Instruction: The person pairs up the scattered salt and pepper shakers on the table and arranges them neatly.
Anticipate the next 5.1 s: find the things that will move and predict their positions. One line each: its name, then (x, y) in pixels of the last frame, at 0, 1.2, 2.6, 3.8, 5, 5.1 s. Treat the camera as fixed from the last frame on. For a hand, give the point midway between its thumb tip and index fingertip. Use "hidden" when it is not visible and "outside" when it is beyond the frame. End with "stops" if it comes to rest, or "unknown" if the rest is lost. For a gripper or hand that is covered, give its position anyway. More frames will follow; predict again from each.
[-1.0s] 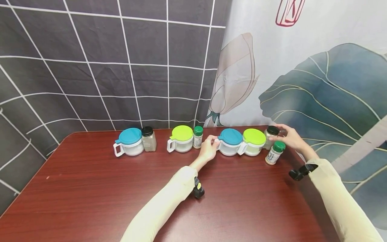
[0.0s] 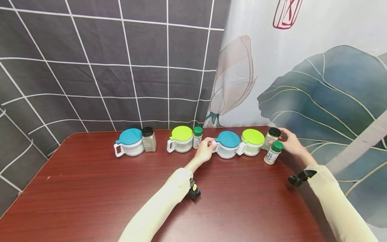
white seasoning pot with blue lid: (227, 145) (227, 145) (228, 143) (220, 144) (210, 145) (208, 146)
glass shaker with black cap: (272, 138) (272, 138) (277, 131) (274, 126) (266, 125) (264, 125)
left hand: (218, 142) (219, 143) (219, 141) (210, 141) (199, 143) (197, 144)
right hand: (277, 136) (279, 136) (284, 127) (279, 123) (271, 123) (269, 123)

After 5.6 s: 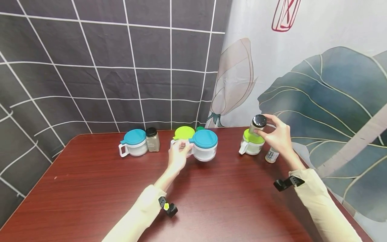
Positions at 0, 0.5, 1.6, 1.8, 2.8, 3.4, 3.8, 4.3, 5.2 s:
white seasoning pot with blue lid: (204, 145) (199, 146) (187, 149) (185, 150) (177, 152) (172, 153) (169, 155) (165, 156) (157, 159)
glass shaker with black cap: (258, 125) (253, 127) (239, 132) (237, 134) (224, 139) (217, 142) (211, 143) (205, 146) (195, 148)
left hand: (194, 144) (188, 145) (175, 149) (173, 150) (165, 153) (160, 154) (157, 156) (153, 157) (145, 160)
right hand: (262, 123) (256, 125) (243, 131) (240, 132) (227, 138) (219, 140) (213, 142) (207, 144) (196, 146)

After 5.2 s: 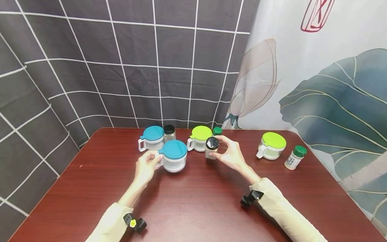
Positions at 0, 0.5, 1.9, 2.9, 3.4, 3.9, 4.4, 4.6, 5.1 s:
white seasoning pot with blue lid: (174, 156) (170, 157) (159, 157) (157, 159) (156, 160) (156, 160) (155, 158) stops
glass shaker with black cap: (212, 148) (206, 149) (191, 151) (184, 155) (183, 157) (182, 156) (179, 156) (177, 156) (174, 155)
left hand: (163, 156) (158, 157) (147, 157) (145, 161) (144, 161) (143, 161) (142, 158) stops
right hand: (213, 146) (207, 147) (193, 148) (186, 152) (185, 154) (184, 153) (181, 154) (179, 153) (175, 153)

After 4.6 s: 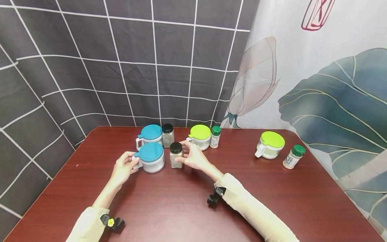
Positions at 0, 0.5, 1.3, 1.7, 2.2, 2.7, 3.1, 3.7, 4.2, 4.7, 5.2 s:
glass shaker with black cap: (176, 155) (172, 155) (166, 153) stops
left hand: (138, 158) (138, 157) (137, 155) (136, 155) (134, 155) (133, 154) (126, 151) (128, 149) (140, 147) (154, 147) (173, 149)
right hand: (178, 153) (173, 153) (168, 151) (168, 150) (168, 150) (167, 149) (168, 148) (173, 145) (182, 143) (194, 140) (203, 140)

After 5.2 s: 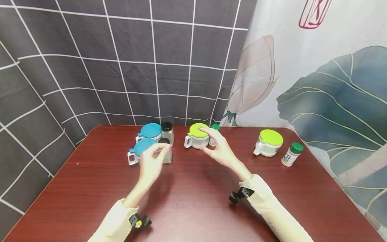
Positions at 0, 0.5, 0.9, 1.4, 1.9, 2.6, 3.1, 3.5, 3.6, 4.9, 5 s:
left hand: (172, 147) (185, 144) (196, 140) (208, 136) (218, 136) (227, 138) (232, 140) (237, 141) (237, 141) (251, 140) (252, 140)
right hand: (202, 139) (215, 136) (224, 139) (237, 138) (245, 138) (260, 137) (272, 137) (282, 135) (284, 134) (299, 137) (299, 138)

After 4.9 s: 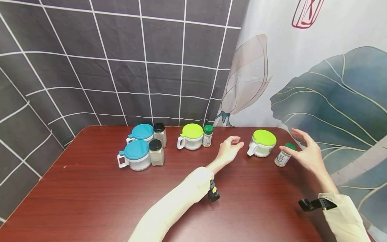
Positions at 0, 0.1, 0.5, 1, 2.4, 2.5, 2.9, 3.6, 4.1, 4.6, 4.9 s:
white seasoning pot with lime green lid: (263, 143) (263, 143) (263, 143) (263, 143) (262, 144) (262, 144) (261, 146) (258, 147) stops
left hand: (245, 141) (246, 141) (250, 141) (254, 142) (257, 152) (258, 153) (256, 154) (250, 149) stops
right hand: (292, 137) (292, 138) (293, 141) (292, 144) (292, 148) (292, 149) (292, 150) (287, 150) stops

